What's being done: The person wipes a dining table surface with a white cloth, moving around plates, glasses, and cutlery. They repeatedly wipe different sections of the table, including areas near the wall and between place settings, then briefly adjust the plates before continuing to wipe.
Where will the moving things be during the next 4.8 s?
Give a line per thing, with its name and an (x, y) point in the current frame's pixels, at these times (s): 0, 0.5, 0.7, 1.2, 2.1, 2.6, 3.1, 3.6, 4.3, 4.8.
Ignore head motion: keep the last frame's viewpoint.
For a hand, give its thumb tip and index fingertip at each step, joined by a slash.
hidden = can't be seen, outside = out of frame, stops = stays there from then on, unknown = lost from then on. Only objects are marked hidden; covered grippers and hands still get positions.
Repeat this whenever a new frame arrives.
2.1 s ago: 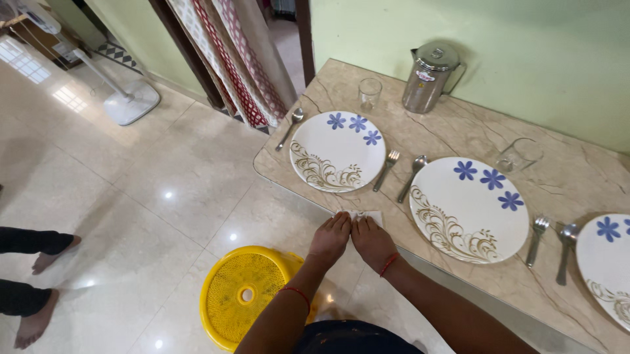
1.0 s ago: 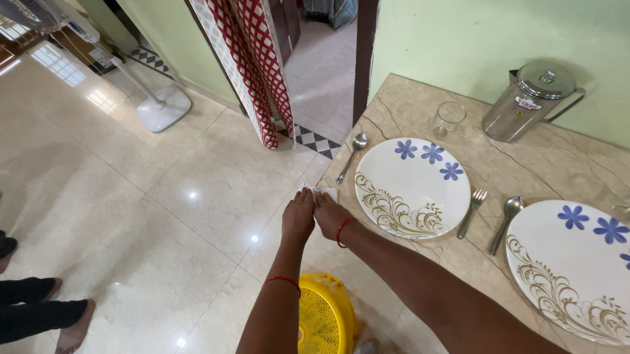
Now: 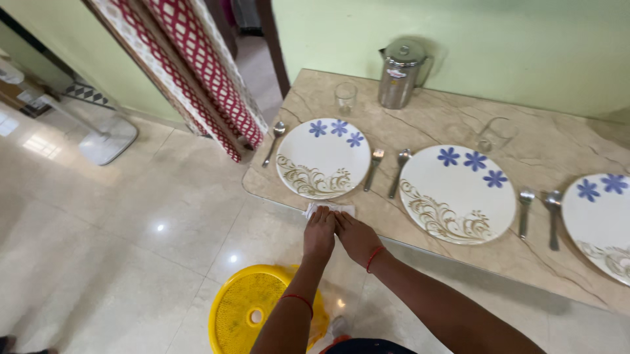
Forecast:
white cloth: (331, 210) (421, 251) (458, 265) (565, 309) outside outside outside outside (608, 319) (482, 274)
left hand: (329, 224)/(331, 212) (425, 263)/(424, 253) (462, 277)/(462, 266) (566, 324)/(571, 311) outside outside outside outside (586, 328)/(593, 327) (477, 290)/(478, 275)
right hand: (346, 234)/(335, 217) (443, 277)/(433, 262) (481, 295)/(471, 278) (590, 344)/(589, 328) outside outside outside outside (607, 332)/(609, 324) (493, 289)/(486, 276)

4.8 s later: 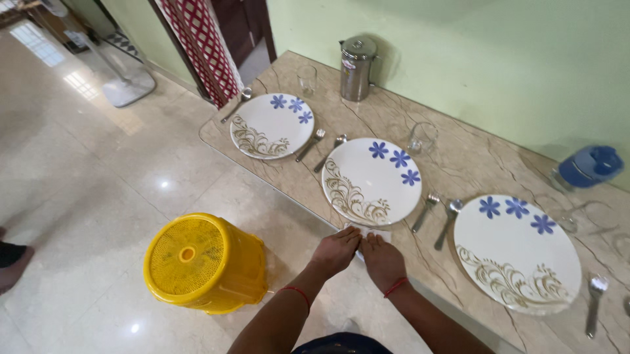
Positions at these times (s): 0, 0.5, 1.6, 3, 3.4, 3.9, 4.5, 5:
white cloth: (362, 235) (306, 195) (228, 145) (297, 191) (363, 238) (437, 280) (522, 336) outside
left hand: (353, 247)/(359, 235) (302, 208)/(303, 197) (225, 161)/(224, 146) (288, 202)/(296, 190) (354, 249)/(363, 237) (421, 291)/(433, 279) (489, 339)/(504, 331) outside
right hand: (367, 249)/(366, 238) (315, 214)/(312, 200) (229, 159)/(229, 147) (297, 213)/(297, 199) (369, 261)/(365, 247) (445, 305)/(441, 289) outside/(531, 339) outside

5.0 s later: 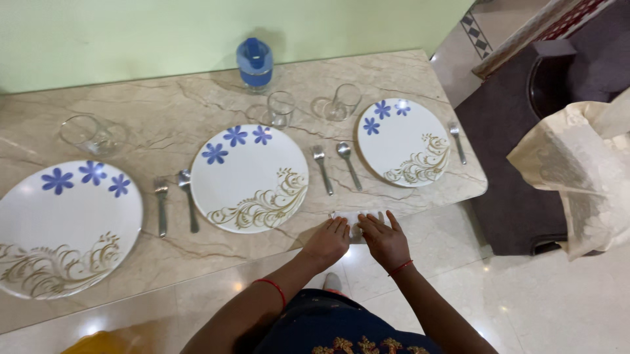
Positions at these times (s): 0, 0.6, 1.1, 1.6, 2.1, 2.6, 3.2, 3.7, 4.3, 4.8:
white cloth: (355, 220) (453, 192) (490, 173) (494, 176) (445, 191) (336, 212) (178, 264) (42, 304) outside outside
left hand: (341, 239)/(346, 224) (439, 209)/(443, 195) (487, 196)/(485, 192) (486, 199)/(483, 195) (435, 213)/(433, 208) (332, 234)/(330, 225) (178, 282)/(178, 265) (54, 322)/(41, 310) outside outside
right hand: (365, 232)/(361, 222) (463, 199)/(459, 189) (492, 176)/(492, 168) (499, 182)/(497, 175) (449, 204)/(442, 196) (340, 231)/(334, 222) (190, 277)/(188, 270) (70, 311)/(57, 309) outside outside

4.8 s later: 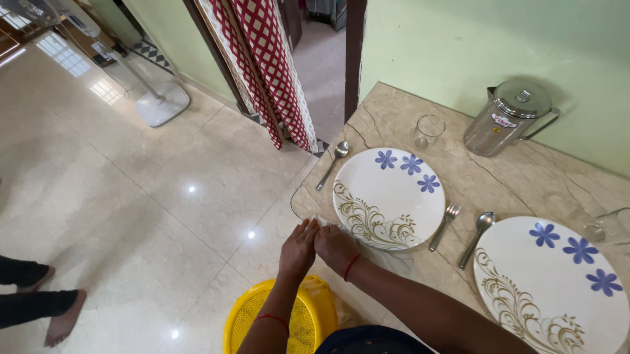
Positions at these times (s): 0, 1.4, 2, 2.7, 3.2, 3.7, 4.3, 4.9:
white cloth: (321, 224) (320, 223) (428, 297) outside outside outside outside outside
left hand: (313, 239)/(317, 225) (320, 244)/(318, 225) (417, 311)/(423, 295) outside outside outside outside outside
right hand: (326, 242)/(324, 234) (326, 244)/(322, 231) (443, 333)/(436, 313) outside outside outside outside outside

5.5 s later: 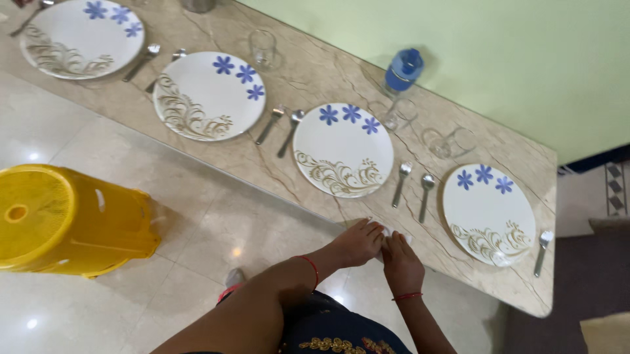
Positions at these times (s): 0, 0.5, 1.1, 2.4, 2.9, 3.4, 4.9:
white cloth: (388, 235) (265, 180) (172, 132) (42, 44) (29, 66) (156, 137) (39, 166)
left hand: (373, 247)/(378, 235) (256, 189)/(262, 178) (160, 147)/(167, 132) (40, 55)/(43, 43) (66, 106)/(51, 95) (113, 120)/(85, 87) (29, 165)/(29, 161)
right hand: (384, 248)/(388, 239) (269, 195)/(271, 182) (186, 149)/(178, 137) (46, 57)/(43, 48) (50, 77)/(47, 69) (176, 145)/(177, 136) (147, 111)/(153, 109)

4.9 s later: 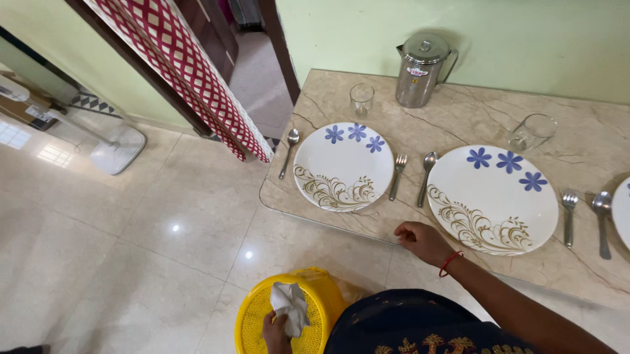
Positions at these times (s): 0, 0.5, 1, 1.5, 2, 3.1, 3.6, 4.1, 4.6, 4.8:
white cloth: (289, 306) (291, 327) (294, 334) hidden hidden hidden hidden hidden hidden hidden
left hand: (285, 308)/(278, 301) (286, 331)/(282, 326) (284, 307)/(264, 313) (291, 175)/(283, 166) (289, 170)/(285, 166) (437, 235)/(432, 203) (431, 233)/(428, 203) (428, 232)/(431, 201) (416, 213)/(412, 189) (417, 209)/(403, 185)
right hand: (399, 242)/(399, 236) (403, 240)/(405, 233) (407, 243)/(409, 236) (381, 222)/(375, 200) (375, 219)/(364, 207) (452, 251)/(460, 218) (452, 251)/(462, 219) (547, 242)/(564, 220) (531, 248)/(544, 221) (487, 260)/(489, 228)

